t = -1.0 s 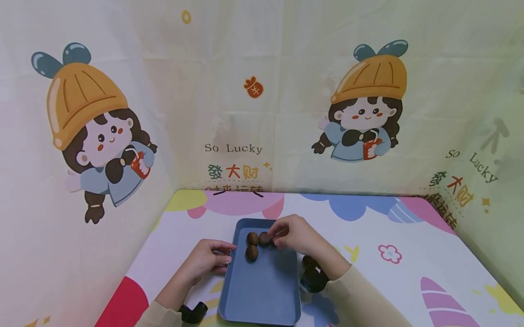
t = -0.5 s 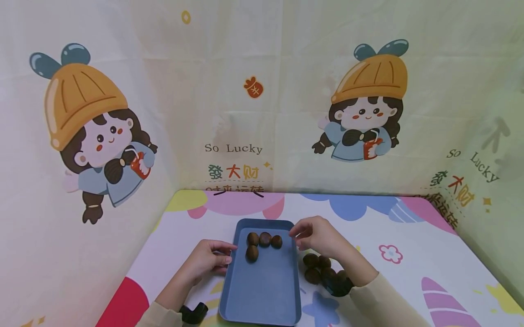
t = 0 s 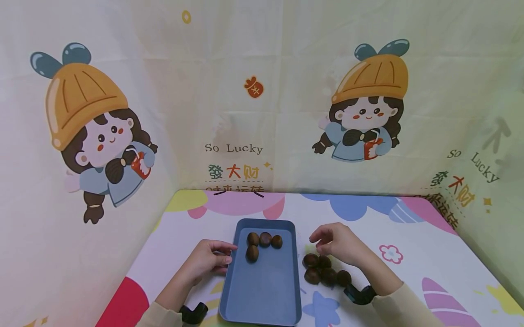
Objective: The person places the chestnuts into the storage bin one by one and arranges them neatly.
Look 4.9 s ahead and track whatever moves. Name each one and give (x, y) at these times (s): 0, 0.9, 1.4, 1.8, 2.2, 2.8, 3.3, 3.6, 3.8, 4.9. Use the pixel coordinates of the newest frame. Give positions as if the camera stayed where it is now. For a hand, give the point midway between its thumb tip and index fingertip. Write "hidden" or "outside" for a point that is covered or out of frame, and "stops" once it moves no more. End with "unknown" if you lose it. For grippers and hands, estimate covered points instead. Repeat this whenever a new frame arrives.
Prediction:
brown chestnut: (323, 263) (324, 261) (325, 260) (323, 253) (314, 248) (293, 243) (277, 243) (270, 246) (267, 248) (263, 254)
right hand: (314, 249) (325, 264) (326, 264) (324, 256) (314, 251) (292, 245) (275, 245) (268, 248) (265, 251) (265, 254)

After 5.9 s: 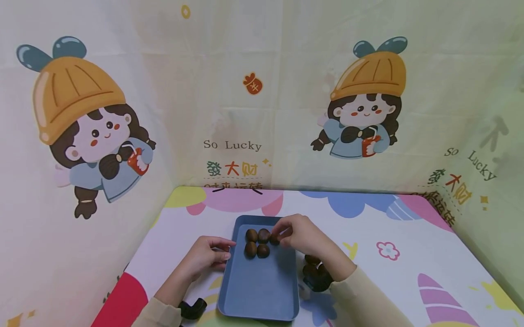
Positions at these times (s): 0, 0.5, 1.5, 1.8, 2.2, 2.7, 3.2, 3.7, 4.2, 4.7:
brown chestnut: (311, 259) (311, 259) (311, 256) (311, 257) (310, 252) (303, 243) (289, 240) (278, 243) (273, 247) (272, 248)
right hand: (276, 241) (294, 241) (313, 258) (312, 258) (312, 255) (304, 245) (290, 243) (279, 245) (275, 249) (275, 247)

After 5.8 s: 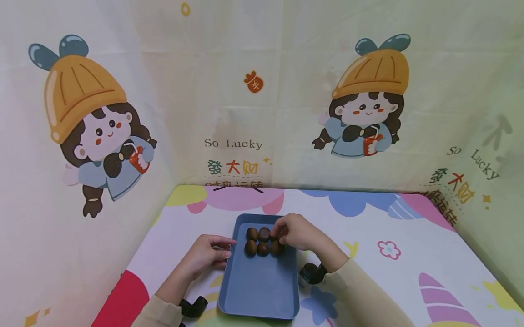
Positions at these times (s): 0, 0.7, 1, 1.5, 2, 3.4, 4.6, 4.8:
brown chestnut: (342, 274) (342, 274) (342, 274) (342, 274) (342, 274) (341, 274) (322, 251) (310, 248)
right hand: (277, 241) (283, 237) (287, 237) (301, 239) (321, 252) (346, 279) (324, 254) (311, 250)

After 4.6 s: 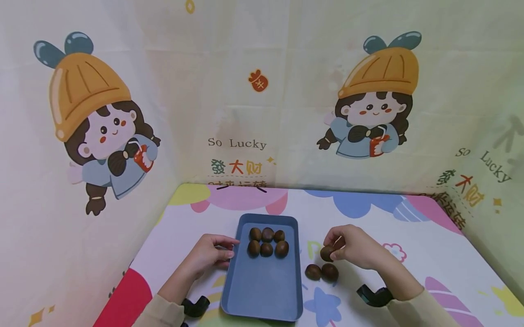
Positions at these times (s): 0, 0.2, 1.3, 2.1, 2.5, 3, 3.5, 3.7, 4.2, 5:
brown chestnut: (327, 253) (316, 251) (269, 253) (256, 263) (252, 266) stops
right hand: (329, 257) (316, 253) (267, 255) (254, 265) (250, 267) (252, 263) (257, 255) (254, 262) (251, 267) (283, 246)

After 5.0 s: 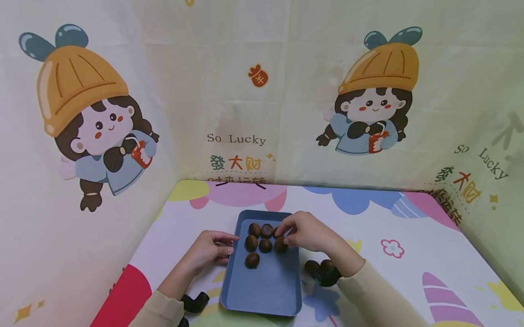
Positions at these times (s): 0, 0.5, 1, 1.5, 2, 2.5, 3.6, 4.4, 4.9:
brown chestnut: (327, 266) (327, 266) (327, 266) (329, 270) (331, 268) (320, 260) (277, 255) (267, 262) (267, 259)
right hand: (282, 242) (309, 250) (327, 262) (330, 273) (332, 271) (321, 263) (276, 257) (265, 262) (268, 255)

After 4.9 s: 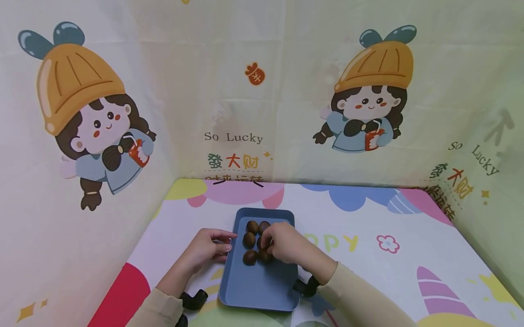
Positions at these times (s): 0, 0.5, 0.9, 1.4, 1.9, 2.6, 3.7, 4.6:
brown chestnut: (309, 264) (309, 264) (309, 264) (309, 264) (309, 264) (308, 263) (307, 248) (288, 245)
right hand: (266, 252) (269, 251) (279, 241) (293, 237) (308, 247) (309, 265) (306, 253) (287, 249)

